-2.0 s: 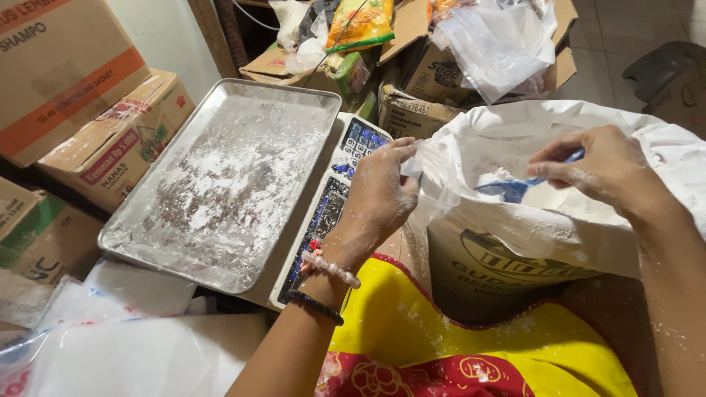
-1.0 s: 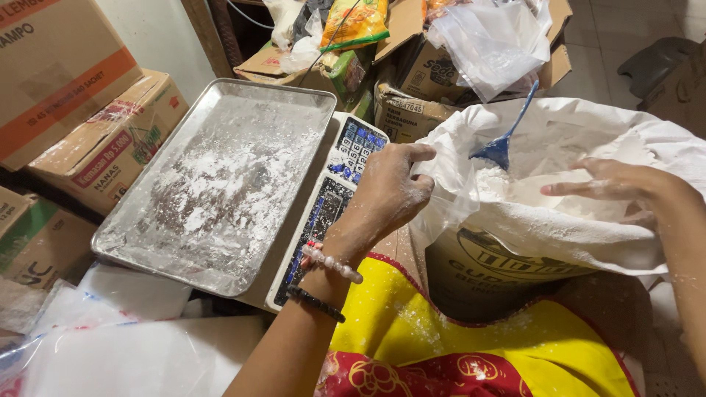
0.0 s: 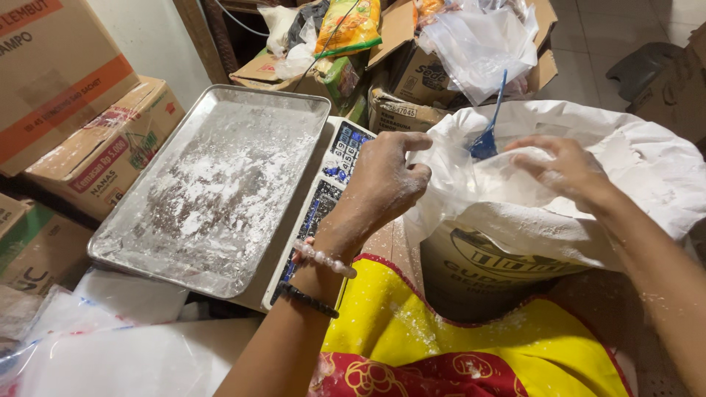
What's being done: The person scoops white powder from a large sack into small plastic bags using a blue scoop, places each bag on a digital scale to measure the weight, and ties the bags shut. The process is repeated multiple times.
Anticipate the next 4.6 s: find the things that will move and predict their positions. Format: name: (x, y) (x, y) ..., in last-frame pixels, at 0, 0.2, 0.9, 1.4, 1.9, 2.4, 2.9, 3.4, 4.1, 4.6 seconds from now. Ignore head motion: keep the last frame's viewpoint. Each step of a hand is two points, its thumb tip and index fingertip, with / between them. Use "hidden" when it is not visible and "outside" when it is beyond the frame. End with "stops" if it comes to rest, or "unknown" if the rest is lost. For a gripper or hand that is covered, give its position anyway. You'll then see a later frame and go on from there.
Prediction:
small clear plastic bag: (441, 187) (454, 167) (531, 136) (509, 159) (498, 169) (494, 163) (492, 160) (489, 167) stops
large clear plastic liner with white powder: (524, 180) (523, 176) (598, 168) (605, 132) (574, 142) (550, 130) (547, 125) (571, 125) (548, 184) (571, 174)
left hand: (418, 169)/(426, 138) (428, 141)/(437, 108) (504, 113)/(512, 102) (482, 149)/(486, 149) (501, 157)/(495, 161) (492, 160)/(489, 153) (486, 160)/(485, 152) (486, 157)/(489, 151) (475, 163)/(476, 149) (476, 166)/(473, 145)
right hand: (507, 161)/(503, 152) (524, 150)/(514, 152) (633, 125)/(607, 136) (664, 87)/(650, 105) (569, 110)/(587, 105) (524, 109)/(557, 83) (519, 110)/(549, 69) (570, 96)/(602, 77) (524, 187)/(526, 179) (605, 135)/(597, 145)

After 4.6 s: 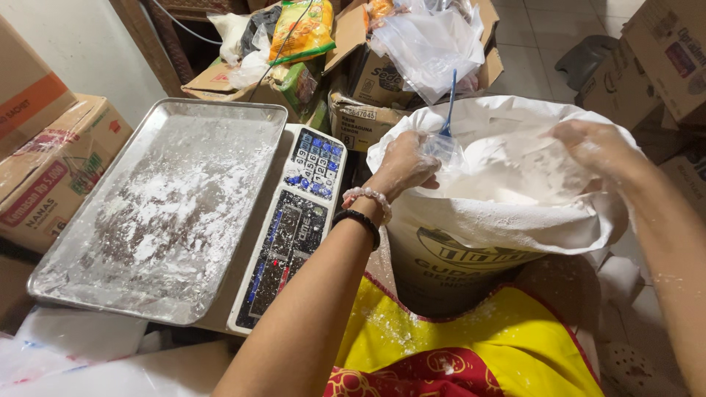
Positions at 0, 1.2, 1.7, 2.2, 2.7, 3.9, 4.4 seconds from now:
large clear plastic liner with white powder: (521, 168) (470, 131) (475, 123) (513, 160) (578, 158) stops
left hand: (434, 164)/(430, 143) (437, 162)/(435, 157) (436, 161)/(433, 155) (434, 160)/(432, 157) (436, 161)/(435, 145) (430, 134)/(419, 153) (439, 131)/(431, 134)
right hand: (552, 126)/(546, 136) (463, 106)/(480, 76) (464, 99)/(496, 59) (518, 135)/(542, 117) (462, 155)/(466, 168) (475, 132)/(480, 122) (470, 149)/(455, 141)

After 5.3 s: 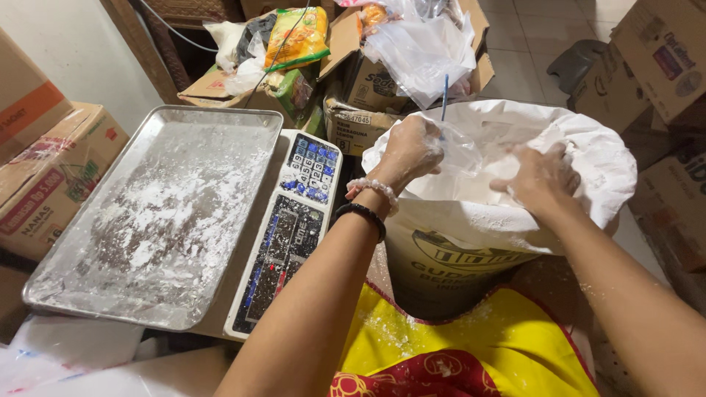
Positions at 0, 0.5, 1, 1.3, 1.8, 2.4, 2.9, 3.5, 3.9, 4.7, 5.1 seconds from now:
small clear plastic bag: (455, 160) (454, 157) (456, 161) (457, 160) (450, 167) (443, 170) (443, 169) (450, 160) (451, 165) (439, 151) (437, 141)
large clear plastic liner with white powder: (507, 171) (500, 179) (528, 165) (537, 139) (512, 121) (487, 120) (485, 113) (505, 148) (512, 185) stops
left hand: (438, 144)/(440, 145) (434, 149)/(444, 125) (434, 151)/(449, 124) (439, 145)/(451, 124) (450, 147)/(454, 140) (450, 148)/(447, 142) (445, 145)/(445, 125) (442, 138)/(446, 124) (438, 146)/(449, 143) (421, 119)/(426, 112) (431, 86)/(433, 88)
right hand: (492, 189)/(509, 153) (498, 173)/(505, 165) (559, 123)/(555, 133) (583, 88)/(580, 106) (525, 79)/(544, 78) (476, 91)/(508, 57) (473, 85)/(512, 47) (503, 137)/(535, 116) (469, 145)/(472, 165) (476, 96)/(479, 108) (487, 57)/(486, 70)

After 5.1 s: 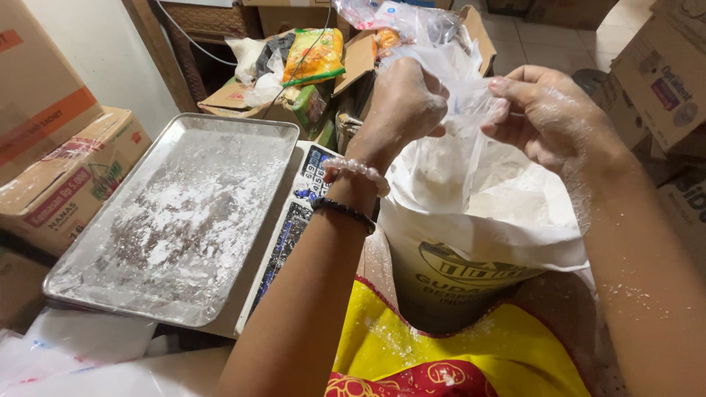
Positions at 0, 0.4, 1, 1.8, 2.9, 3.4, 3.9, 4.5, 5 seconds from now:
small clear plastic bag: (447, 152) (440, 128) (307, 116) (165, 153) (157, 168) (153, 172) (150, 171) (145, 159) (145, 159)
left hand: (443, 102)/(445, 104) (430, 51)/(434, 51) (248, 30)/(257, 27) (78, 98)/(89, 94) (59, 115)/(67, 110) (56, 105)/(62, 103) (43, 81)/(46, 75) (111, 40)/(120, 28) (332, 92)/(334, 80)
right hand: (495, 78)/(494, 90) (496, 17)/(495, 31) (316, 3)/(328, 15) (101, 56)/(122, 62) (126, 124)/(118, 111) (84, 122)/(96, 98) (65, 99)/(92, 82) (123, 69)/(138, 52) (344, 98)/(350, 91)

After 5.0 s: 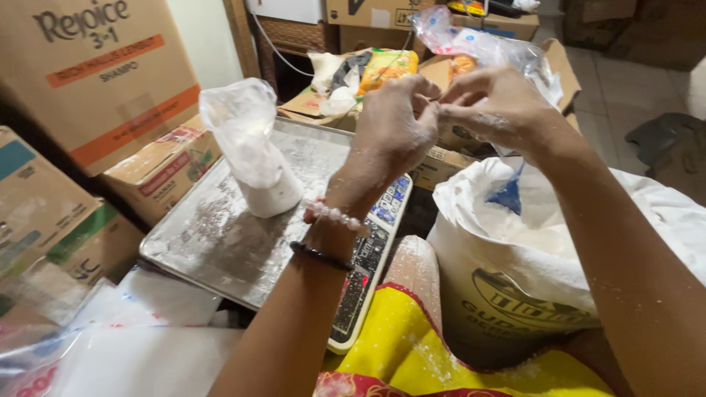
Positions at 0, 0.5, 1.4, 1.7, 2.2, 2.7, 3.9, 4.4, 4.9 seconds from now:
blue plastic scoop: (509, 192) (509, 192) (528, 187) (521, 195) (545, 188) (556, 189) (395, 114) (292, 107) (232, 77)
small clear plastic bag: (252, 151) (252, 151) (252, 151) (252, 151) (252, 151) (252, 151) (252, 151) (244, 157) (237, 152)
left hand: (433, 108)/(435, 98) (500, 168)/(500, 163) (479, 203)/(487, 194) (481, 203)/(488, 194) (477, 181)/(482, 172) (456, 171)/(462, 157) (318, 100)/(333, 85) (224, 76)/(244, 66) (191, 73)/(197, 71)
right hand: (441, 114)/(444, 109) (517, 170)/(517, 160) (522, 198)/(532, 193) (524, 207)/(534, 200) (571, 203)/(569, 206) (582, 202)/(597, 195) (440, 113)/(447, 125) (368, 94)/(373, 101) (318, 61)/(329, 70)

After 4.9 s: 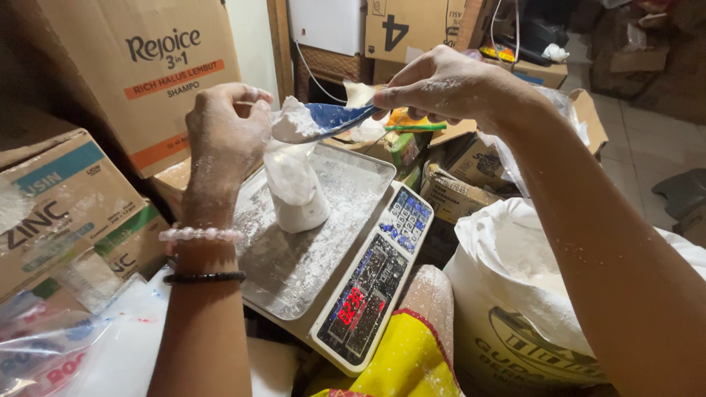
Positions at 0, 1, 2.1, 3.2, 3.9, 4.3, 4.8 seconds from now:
blue plastic scoop: (327, 119) (304, 116) (322, 99) (425, 126) (558, 233) (526, 254) (555, 248)
left hand: (262, 103)/(266, 101) (259, 122)/(235, 102) (259, 100)/(264, 98) (370, 114)/(381, 107) (496, 223)/(504, 211) (504, 241)/(513, 229) (495, 237)/(505, 223)
right hand: (376, 103)/(382, 110) (328, 84)/(341, 63) (369, 83)/(375, 65) (482, 112)/(504, 106) (602, 230)/(619, 224) (554, 251)/(568, 247) (600, 260)/(607, 267)

